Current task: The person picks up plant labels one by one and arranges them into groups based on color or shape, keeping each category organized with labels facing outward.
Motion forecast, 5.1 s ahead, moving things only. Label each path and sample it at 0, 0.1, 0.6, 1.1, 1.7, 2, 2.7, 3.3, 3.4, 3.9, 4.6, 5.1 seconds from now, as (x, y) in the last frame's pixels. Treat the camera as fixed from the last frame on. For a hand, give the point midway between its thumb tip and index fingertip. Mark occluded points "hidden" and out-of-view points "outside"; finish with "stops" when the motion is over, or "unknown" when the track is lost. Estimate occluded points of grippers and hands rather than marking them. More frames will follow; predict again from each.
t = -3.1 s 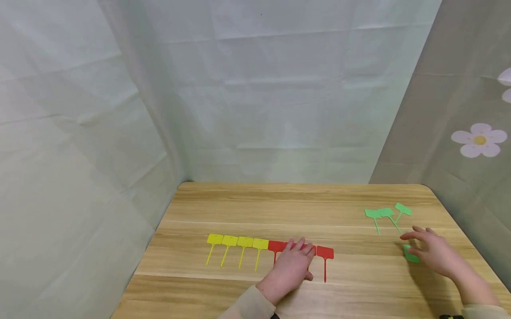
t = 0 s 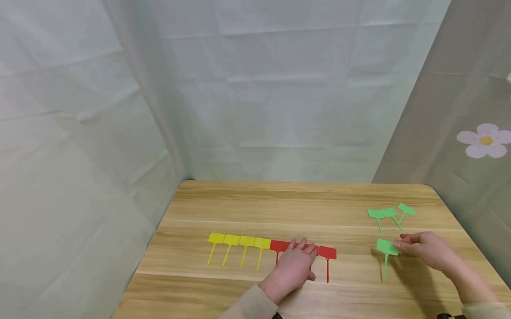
green T-shaped plant label: (387, 249) (379, 250) (351, 257) (348, 257) stops
right hand: (390, 247) (382, 248) (350, 253) (346, 255) stops

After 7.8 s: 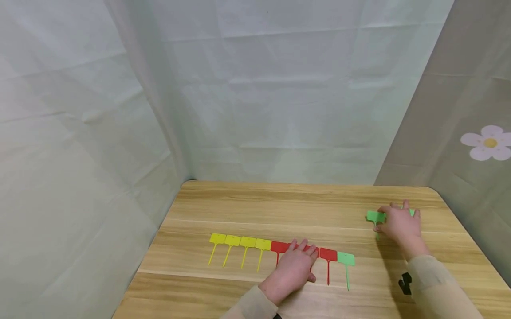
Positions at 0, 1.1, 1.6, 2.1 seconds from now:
green T-shaped plant label: (375, 217) (379, 217) (378, 222) (374, 234)
right hand: (370, 221) (376, 216) (374, 221) (369, 233)

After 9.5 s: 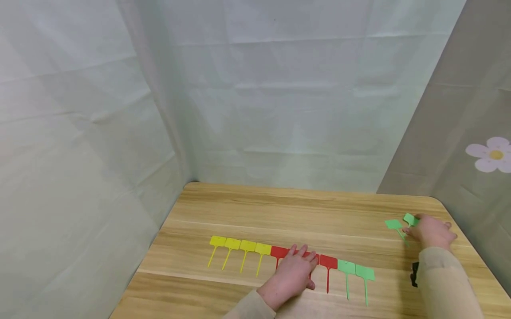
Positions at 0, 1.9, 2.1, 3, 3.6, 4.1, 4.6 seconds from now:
green T-shaped plant label: (410, 220) hidden (428, 223) (406, 250) (400, 257) (393, 271) (387, 278)

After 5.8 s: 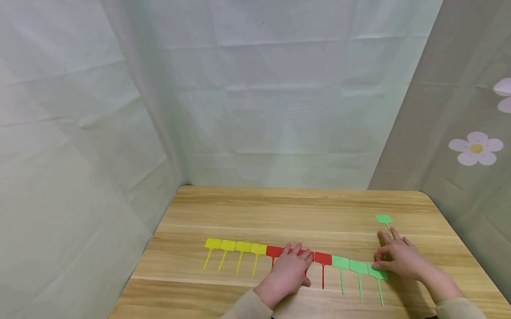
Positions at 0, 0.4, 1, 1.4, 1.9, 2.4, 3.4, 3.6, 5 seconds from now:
right hand: (370, 268) (370, 267) (371, 267) (369, 265) (370, 256) (381, 241) (378, 221) stops

